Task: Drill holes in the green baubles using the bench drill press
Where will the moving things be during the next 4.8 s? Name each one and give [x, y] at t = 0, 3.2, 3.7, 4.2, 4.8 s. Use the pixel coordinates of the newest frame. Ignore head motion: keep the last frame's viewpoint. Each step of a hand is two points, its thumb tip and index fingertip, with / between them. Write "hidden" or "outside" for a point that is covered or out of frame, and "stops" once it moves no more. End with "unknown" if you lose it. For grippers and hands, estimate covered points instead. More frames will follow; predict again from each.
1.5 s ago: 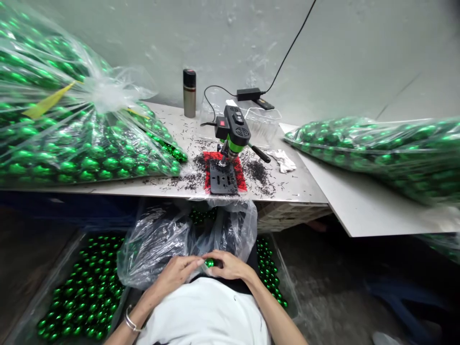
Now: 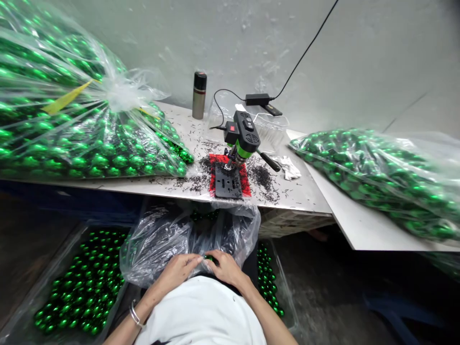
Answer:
clear plastic bag: [190, 241] hidden [199, 246] [200, 232] [198, 233]

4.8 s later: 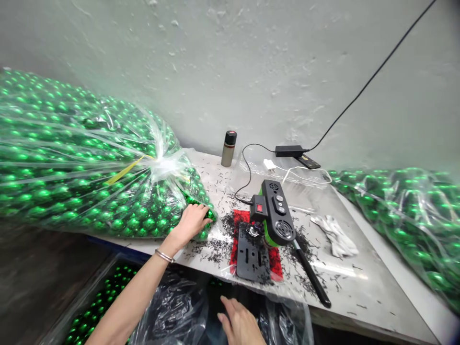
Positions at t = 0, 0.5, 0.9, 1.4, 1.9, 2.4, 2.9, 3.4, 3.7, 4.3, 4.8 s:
clear plastic bag: [212, 318] [223, 329] [217, 330] [223, 327] stops
black drill press lever: [311, 276] [311, 276] [311, 276] [311, 276] [307, 282] [278, 281] [303, 286] [299, 286] [299, 286] [301, 284] [313, 278]
shiny green bauble: [209, 216] [217, 224] [240, 244] [253, 252] [254, 253] [254, 252] [245, 278] hidden hidden hidden hidden
shiny green bauble: hidden hidden hidden hidden hidden hidden [213, 216] [211, 215] [215, 221] [233, 234] [250, 245]
left hand: [209, 220]/[207, 214] [217, 223]/[218, 216] [244, 245]/[242, 233] [255, 256]/[254, 244] [257, 258]/[256, 245] [259, 259]/[257, 246] [250, 287]/[244, 251] [215, 227]/[216, 213] [216, 234]/[217, 228] [234, 232]/[231, 228] [253, 249]/[248, 239]
right hand: [224, 314]/[219, 296] [226, 332]/[220, 310] [237, 335]/[231, 311] [253, 331]/[244, 310] [295, 267]/[283, 268] [281, 276]/[271, 278] [298, 264]/[290, 283] [293, 266]/[285, 282] [293, 267]/[285, 282] [295, 264]/[287, 282] [305, 253]/[295, 272]

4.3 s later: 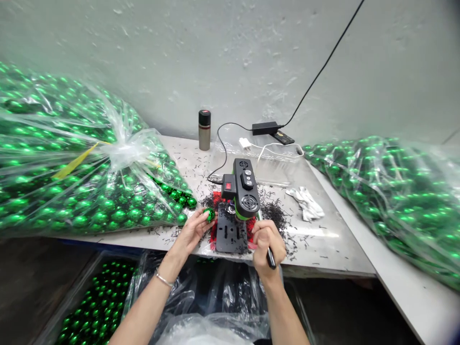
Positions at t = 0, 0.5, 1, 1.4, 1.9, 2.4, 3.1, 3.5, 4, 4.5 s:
black drill press lever: [267, 248] [276, 240] [274, 245] [267, 250] [259, 253] [274, 246] [267, 248] stops
shiny green bauble: [210, 215] [227, 222] [233, 229] [233, 228] [233, 229] [231, 229] hidden hidden hidden hidden
shiny green bauble: hidden hidden hidden hidden hidden [192, 202] [191, 201] [196, 208] [211, 210] [227, 221]
left hand: [211, 213]/[209, 209] [231, 226]/[227, 217] [234, 232]/[233, 224] [235, 232]/[234, 223] [234, 232]/[232, 223] [233, 234]/[230, 226] [199, 206]/[199, 200] [201, 211]/[203, 200] [214, 207]/[214, 203] [233, 224]/[230, 216]
right hand: [262, 232]/[255, 248] [268, 220]/[261, 238] [266, 224]/[258, 240] [261, 233]/[254, 246] [257, 244]/[248, 248] [266, 227]/[257, 242] [263, 232]/[256, 248] stops

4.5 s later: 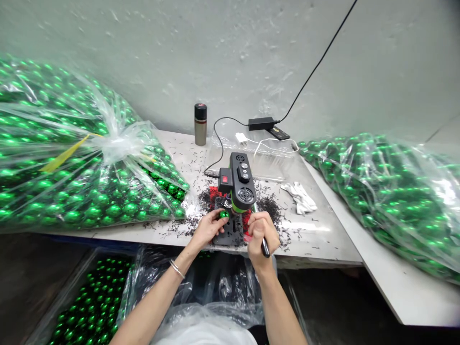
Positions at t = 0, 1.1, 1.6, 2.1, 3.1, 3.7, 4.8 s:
black drill press lever: [262, 239] [255, 243] [253, 243] [264, 239] [266, 235] [268, 235] [250, 241]
shiny green bauble: [224, 215] [230, 219] [229, 222] [211, 268] hidden hidden hidden
shiny green bauble: hidden hidden hidden hidden [215, 214] [227, 220] [231, 222]
left hand: [229, 218]/[226, 210] [232, 227]/[230, 217] [232, 225]/[230, 215] [195, 209]/[196, 200] [216, 212]/[213, 212] [233, 224]/[229, 214] [234, 226]/[232, 216]
right hand: [257, 223]/[250, 238] [253, 233]/[243, 239] [252, 232]/[245, 240] [260, 221]/[252, 237] [261, 216]/[253, 233] [262, 215]/[252, 231] [246, 233]/[241, 238]

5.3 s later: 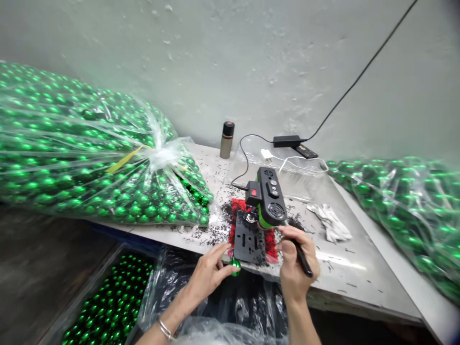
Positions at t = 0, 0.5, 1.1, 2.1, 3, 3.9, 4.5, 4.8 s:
black drill press lever: [300, 255] [301, 255] [300, 255] [292, 266] [278, 264] [294, 258] [291, 258] [291, 259]
shiny green bauble: hidden hidden [233, 223] [252, 238] [252, 237] hidden hidden hidden
shiny green bauble: hidden hidden hidden [213, 208] [213, 208] [213, 207] [214, 214] [228, 232]
left hand: [236, 265]/[234, 247] [209, 202]/[213, 201] [235, 222]/[231, 217] [255, 242]/[252, 231] [253, 242]/[252, 231] [216, 211]/[214, 211] [220, 220]/[216, 207] [229, 228]/[232, 218]
right hand: [284, 239]/[282, 235] [297, 242]/[281, 241] [300, 244]/[284, 256] [285, 254]/[277, 263] [275, 259]/[266, 262] [292, 243]/[279, 253] [291, 244]/[277, 249] [289, 246]/[277, 255]

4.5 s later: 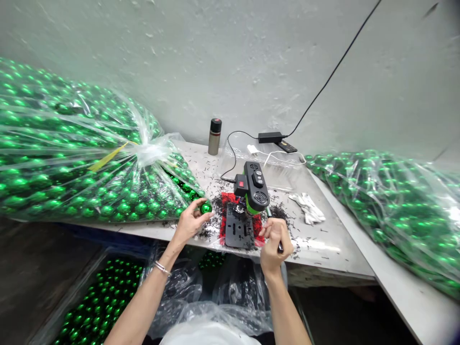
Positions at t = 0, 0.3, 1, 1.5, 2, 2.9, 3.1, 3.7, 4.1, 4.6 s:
black drill press lever: [276, 237] [276, 238] [274, 240] [275, 240] [269, 245] [283, 235] [278, 238] stops
shiny green bauble: [206, 207] [220, 223] [237, 225] [239, 225] [242, 227] [238, 230] [225, 254] hidden hidden hidden
shiny green bauble: hidden hidden [205, 202] [205, 202] [205, 202] [205, 202] [205, 202] [209, 203] [224, 218] [237, 224]
left hand: [212, 212]/[208, 200] [221, 219]/[223, 210] [241, 229]/[240, 219] [242, 230]/[241, 220] [244, 230]/[242, 221] [242, 238]/[239, 226] [228, 238]/[221, 219] [217, 203]/[212, 199] [225, 215]/[226, 211] [239, 227]/[239, 217]
right hand: [275, 225]/[264, 231] [274, 227]/[264, 236] [271, 230]/[262, 242] [271, 231]/[262, 243] [266, 240]/[257, 246] [277, 225]/[269, 237] [278, 225]/[267, 239] [274, 229]/[264, 241] stops

